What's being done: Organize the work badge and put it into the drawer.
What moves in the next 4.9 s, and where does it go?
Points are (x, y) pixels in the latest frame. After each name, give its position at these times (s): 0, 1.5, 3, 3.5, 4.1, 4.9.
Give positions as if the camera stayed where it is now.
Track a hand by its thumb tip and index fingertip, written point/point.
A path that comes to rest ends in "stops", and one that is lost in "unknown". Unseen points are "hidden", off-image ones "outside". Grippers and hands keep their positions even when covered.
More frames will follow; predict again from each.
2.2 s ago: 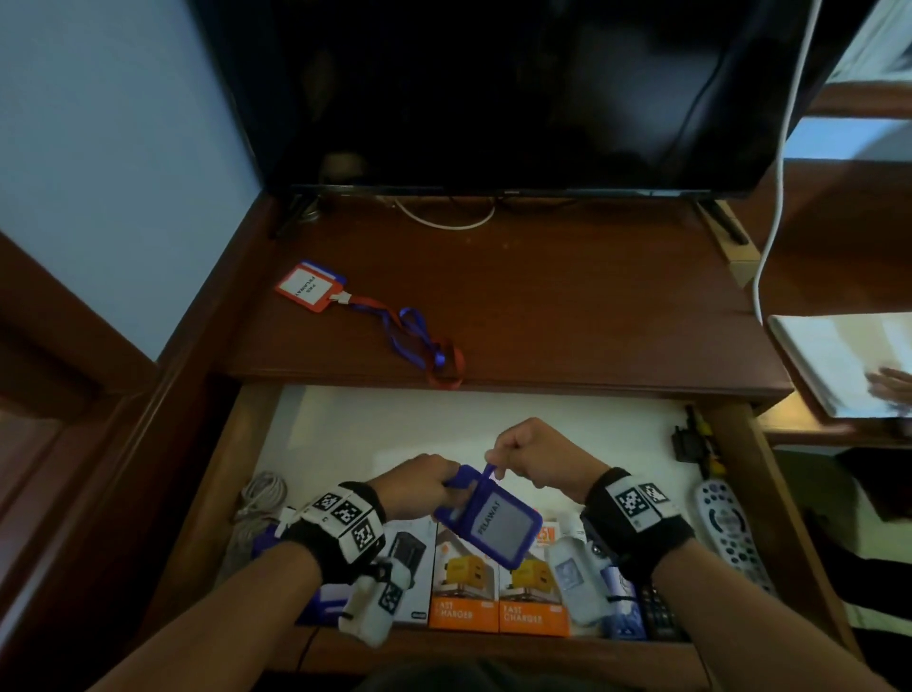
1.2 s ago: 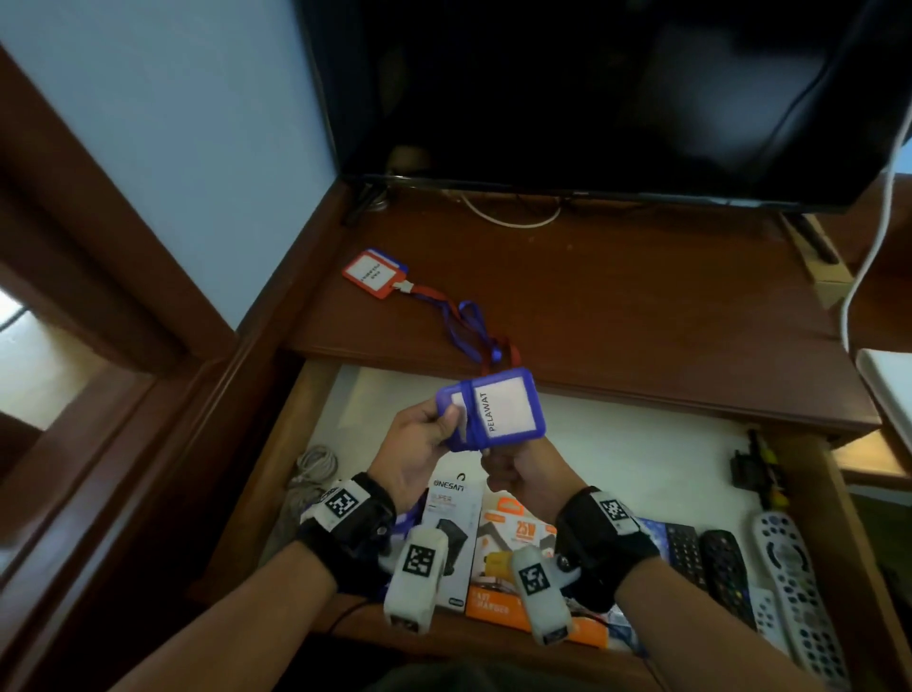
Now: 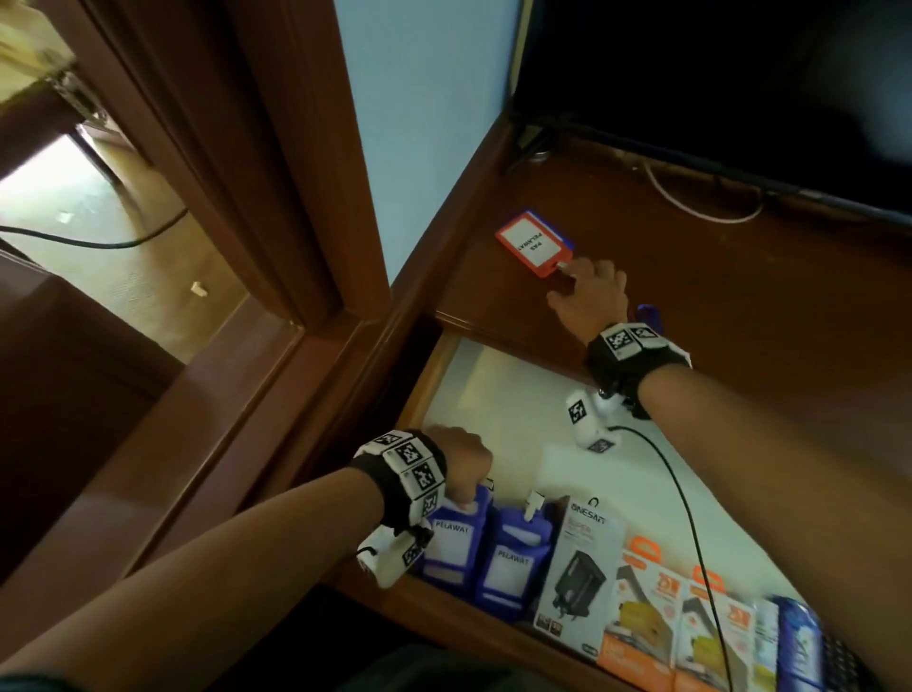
red badge holder with lanyard: (533, 244) (558, 348) outside (831, 577) (844, 555) (836, 500)
left hand: (468, 507)/(458, 490) (506, 453)/(504, 434) (678, 443)/(674, 445) (894, 499)/(869, 497) outside/(891, 572) outside/(881, 421)
right hand: (553, 295)/(568, 270) (584, 374)/(590, 357) outside (906, 578)/(909, 569) (905, 570)/outside outside/(889, 491)

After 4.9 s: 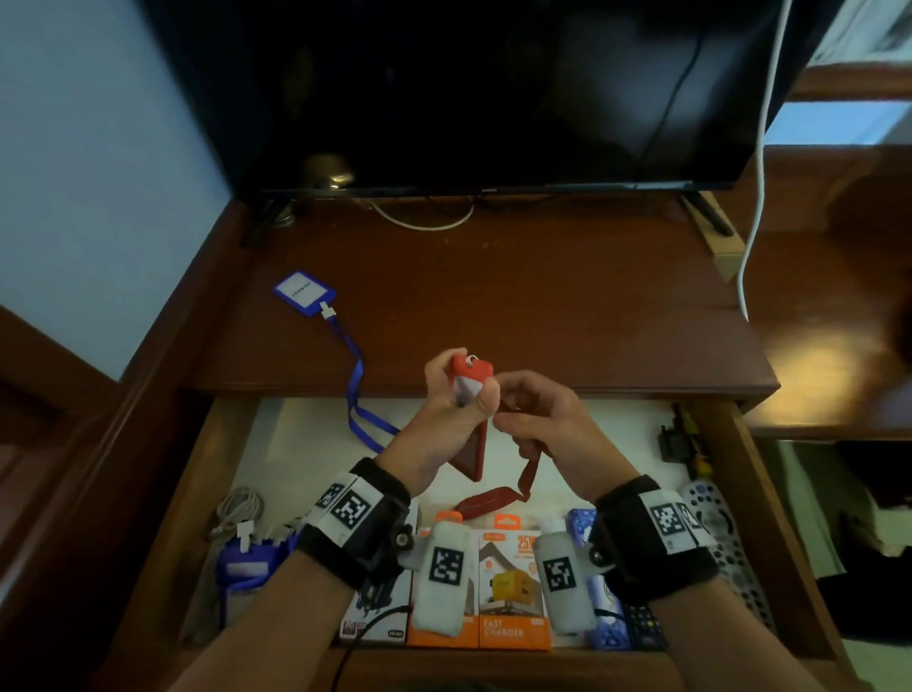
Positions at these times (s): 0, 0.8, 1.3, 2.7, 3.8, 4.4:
red badge holder with lanyard: (470, 414) (475, 318) (472, 164) outside (500, 58) (459, 37)
left hand: (501, 377)/(467, 344) (478, 286)/(480, 306) (470, 129)/(455, 101) outside (450, 37)/(465, 30) (415, 36)/(411, 51)
right hand: (494, 418)/(486, 393) (483, 314)/(474, 305) (480, 153)/(468, 146) (478, 41)/(484, 87) (521, 65)/(511, 37) (427, 84)/(435, 132)

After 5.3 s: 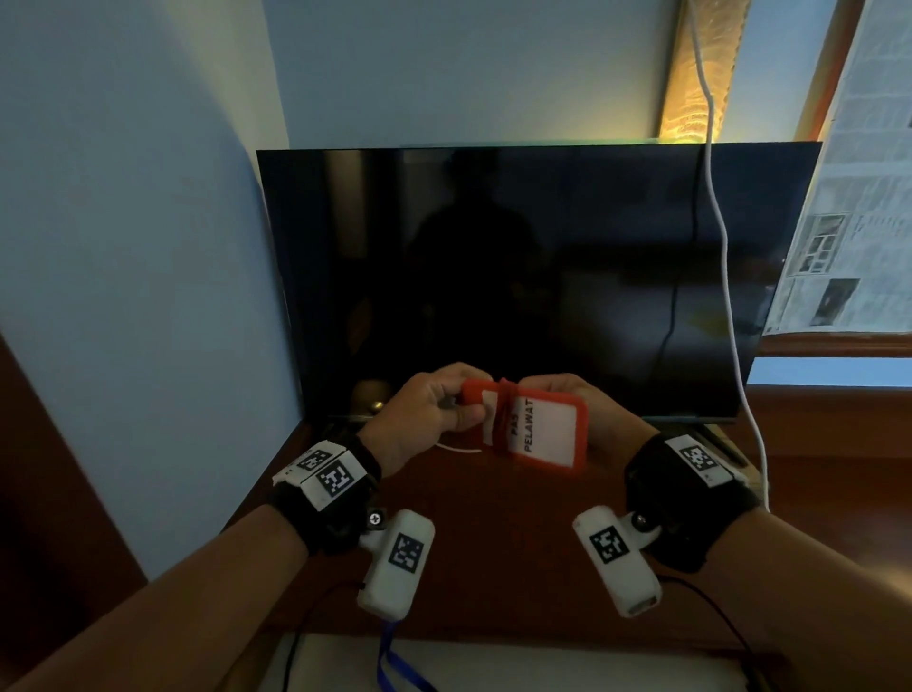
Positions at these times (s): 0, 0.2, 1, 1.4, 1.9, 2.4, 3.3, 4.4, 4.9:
red badge holder with lanyard: (527, 424) (505, 403) (328, 616) outside outside outside outside stops
blue badge holder with lanyard: (351, 514) (351, 514) (351, 514) (351, 514) (348, 519) (381, 559) (515, 685) (533, 590) (562, 646)
left hand: (485, 409)/(495, 400) (469, 394)/(481, 378) (331, 612)/(341, 604) outside outside outside (550, 660)/(557, 635) (512, 535)/(525, 538) (529, 646)/(533, 628)
right hand: (513, 395)/(499, 413) (510, 396)/(490, 400) (374, 592)/(363, 597) (393, 563)/(393, 567) (389, 568)/(400, 563) (435, 596)/(436, 596) (527, 579)/(541, 592) (534, 585)/(527, 597) (553, 630)/(562, 645)

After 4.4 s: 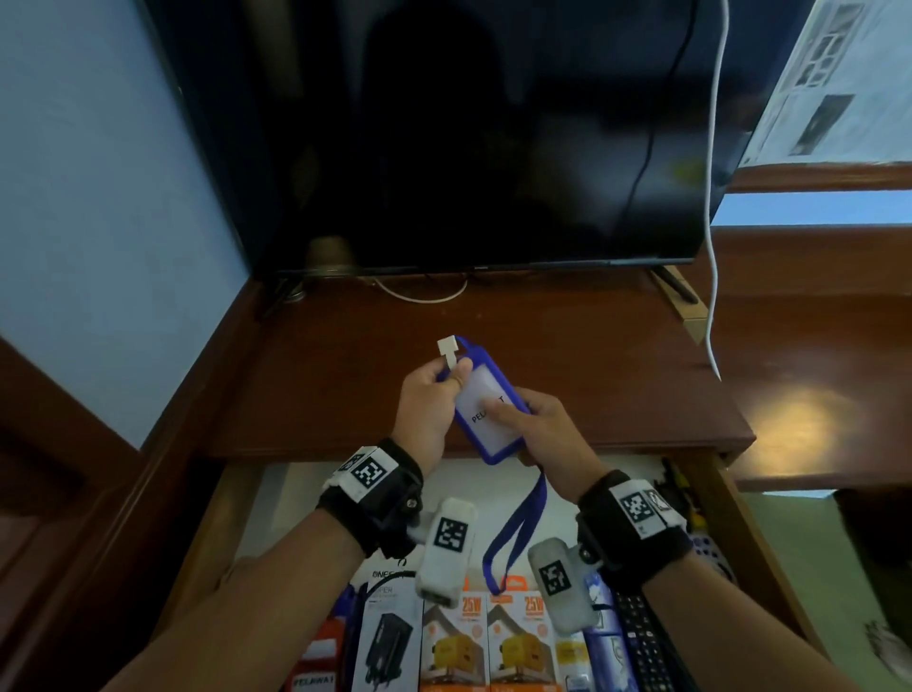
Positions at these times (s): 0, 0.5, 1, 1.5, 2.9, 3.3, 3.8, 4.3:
blue badge holder with lanyard: (487, 405) (511, 445) (492, 408) (493, 424) (496, 389) (504, 469) (516, 523) (503, 433)
left hand: (467, 359)/(480, 361) (481, 447)/(485, 433) (464, 422)/(465, 418) (471, 435)/(466, 437) (472, 404)/(475, 399) (474, 460)/(472, 466) (483, 505)/(487, 502) (473, 450)/(480, 433)
right hand: (487, 399)/(481, 410) (503, 432)/(511, 443) (495, 426)/(509, 444) (496, 434)/(499, 460) (488, 431)/(496, 461) (493, 432)/(503, 461) (496, 462)/(516, 490) (487, 444)/(480, 455)

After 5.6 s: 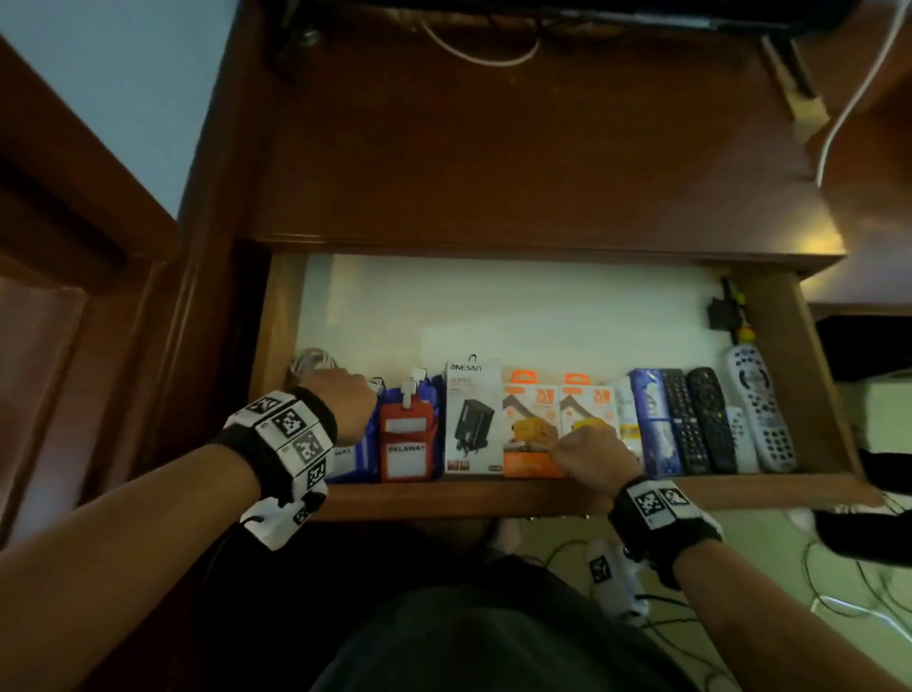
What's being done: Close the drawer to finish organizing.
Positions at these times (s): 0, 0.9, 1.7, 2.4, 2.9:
wooden drawer: (542, 380) (544, 382) (534, 335) (532, 293) (530, 289)
left hand: (357, 413)/(346, 421) (493, 521)/(488, 471) (484, 411)/(491, 353) (471, 283)/(465, 221) (443, 248)/(466, 227)
right hand: (554, 442)/(573, 470) (580, 509)/(578, 479) (580, 409)/(566, 365) (575, 290)/(574, 214) (601, 257)/(574, 208)

